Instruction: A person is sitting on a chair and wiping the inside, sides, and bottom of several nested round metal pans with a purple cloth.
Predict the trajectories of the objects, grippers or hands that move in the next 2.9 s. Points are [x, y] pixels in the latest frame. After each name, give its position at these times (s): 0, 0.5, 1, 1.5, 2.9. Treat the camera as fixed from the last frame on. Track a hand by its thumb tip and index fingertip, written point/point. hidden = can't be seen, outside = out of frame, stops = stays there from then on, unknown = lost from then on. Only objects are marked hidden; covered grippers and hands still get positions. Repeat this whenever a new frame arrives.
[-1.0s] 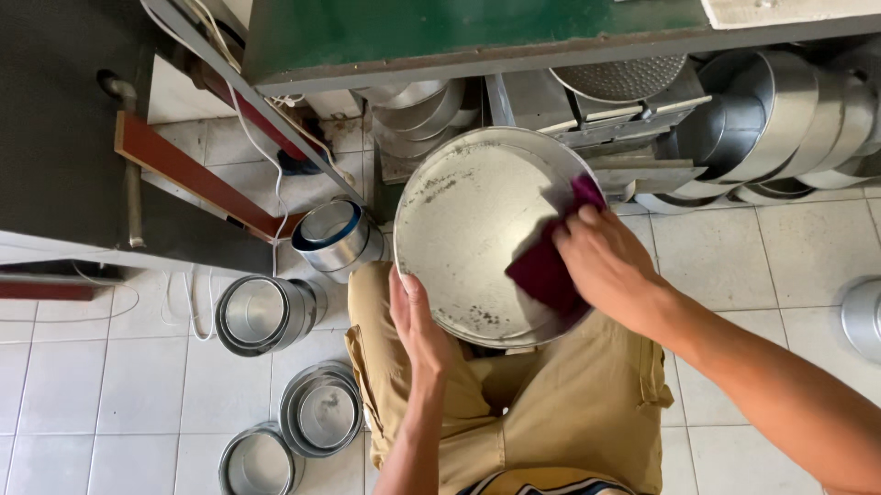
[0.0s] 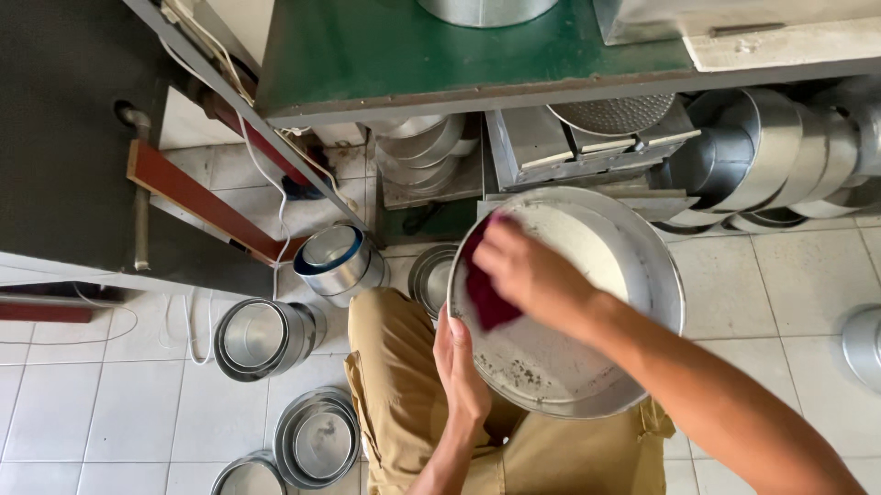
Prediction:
large round metal pan: [566, 302] [479, 200] [485, 11] outside outside
purple cloth: [486, 279] [555, 204] [542, 205] [483, 277] [463, 273]
left hand: [455, 321]/[445, 297] [377, 269]/[387, 233] [411, 64]/[391, 85] outside outside
right hand: [503, 271]/[497, 268] [592, 216]/[589, 196] [566, 206]/[601, 190] [496, 271]/[497, 268] [472, 279]/[478, 269]

